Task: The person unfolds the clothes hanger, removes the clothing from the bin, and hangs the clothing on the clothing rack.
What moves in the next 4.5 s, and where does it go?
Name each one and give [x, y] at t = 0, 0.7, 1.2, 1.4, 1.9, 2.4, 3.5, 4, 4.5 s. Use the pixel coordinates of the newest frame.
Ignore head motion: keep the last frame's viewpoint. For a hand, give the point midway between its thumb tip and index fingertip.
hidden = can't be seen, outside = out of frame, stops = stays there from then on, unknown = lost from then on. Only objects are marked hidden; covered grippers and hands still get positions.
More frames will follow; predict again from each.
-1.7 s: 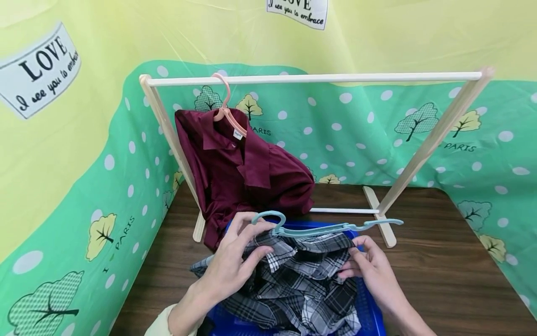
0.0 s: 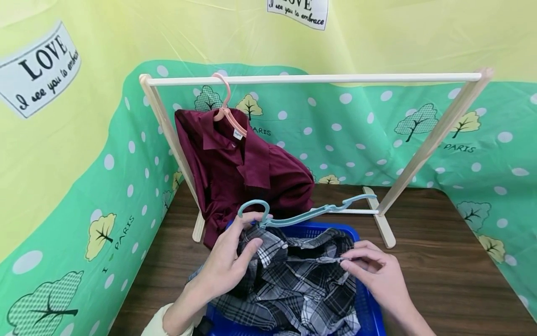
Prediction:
light blue clothes hanger: [266, 222] [258, 219] [256, 219] [260, 221] [261, 231] [263, 234] [261, 238] [266, 243] [269, 247]
black and gray plaid shirt: [292, 284] [293, 284] [292, 291] [293, 292] [294, 293] [294, 294] [295, 295] [296, 294] [299, 291]
left hand: [271, 229] [263, 228] [261, 228] [265, 230] [270, 238] [272, 240] [275, 242] [278, 249] [276, 252]
right hand: [352, 261] [377, 256] [376, 283] [376, 286] [384, 269] [383, 269] [383, 266] [381, 261] [390, 258]

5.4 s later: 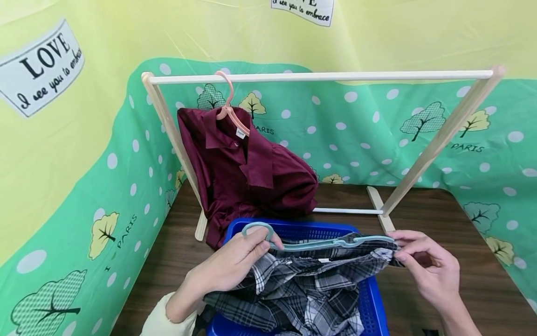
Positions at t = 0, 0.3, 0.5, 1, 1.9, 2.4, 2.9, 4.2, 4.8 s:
light blue clothes hanger: [274, 245] [274, 246] [273, 245] [275, 247] [276, 249] [278, 249] [283, 248] [286, 252] [286, 252]
left hand: [278, 251] [277, 250] [277, 250] [278, 252] [286, 250] [285, 249] [292, 248] [294, 253] [294, 253]
right hand: [408, 255] [407, 254] [406, 253] [407, 255] [403, 268] [399, 279] [379, 273] [370, 259] [357, 251]

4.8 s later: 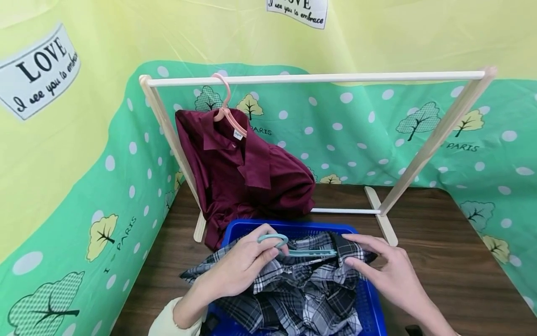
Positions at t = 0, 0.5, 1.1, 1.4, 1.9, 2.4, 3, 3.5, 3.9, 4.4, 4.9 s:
light blue clothes hanger: [284, 252] [286, 252] [287, 251] [290, 244] [293, 239] [296, 230] [299, 231] [300, 238] [300, 238] [303, 244] [304, 242]
left hand: [291, 253] [294, 255] [298, 250] [294, 245] [289, 248] [282, 249] [289, 240] [287, 251] [286, 254] [286, 255] [282, 252]
right hand: [354, 251] [335, 255] [331, 258] [336, 253] [339, 252] [344, 247] [347, 248] [352, 246] [344, 245] [337, 249] [340, 248]

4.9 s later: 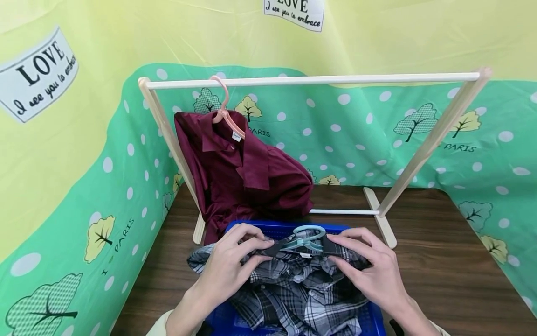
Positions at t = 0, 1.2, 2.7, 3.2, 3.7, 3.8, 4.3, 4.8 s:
light blue clothes hanger: [302, 243] [297, 232] [299, 234] [300, 239] [301, 248] [301, 245] [300, 241] [311, 238]
left hand: [280, 253] [283, 247] [285, 252] [284, 253] [284, 258] [284, 258] [284, 256] [260, 246]
right hand: [338, 249] [348, 256] [347, 258] [347, 260] [361, 273] [361, 273] [361, 269] [372, 268]

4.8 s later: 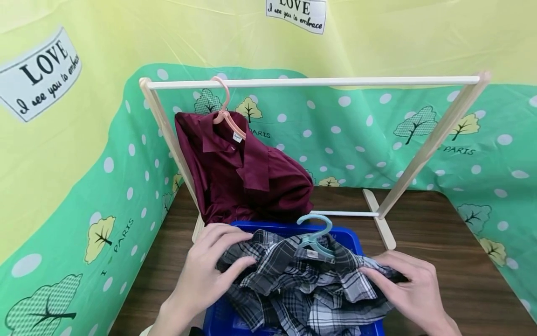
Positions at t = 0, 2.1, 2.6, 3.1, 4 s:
light blue clothes hanger: [311, 240] hidden hidden hidden [416, 108]
black and gray plaid shirt: [302, 290] hidden hidden hidden [379, 216]
left hand: [260, 248] [230, 262] stops

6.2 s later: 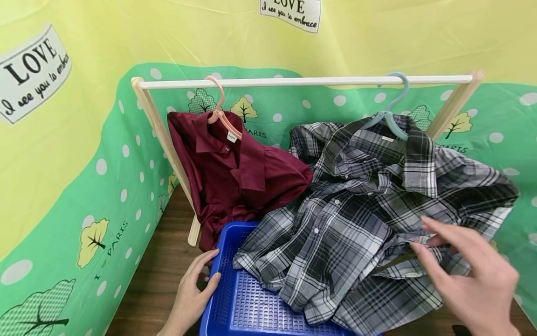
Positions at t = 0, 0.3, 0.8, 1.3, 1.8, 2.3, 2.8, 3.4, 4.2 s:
right hand: [433, 232] [409, 254] [374, 296] [361, 313] [356, 300] [357, 284] [360, 278] [356, 276] [402, 262]

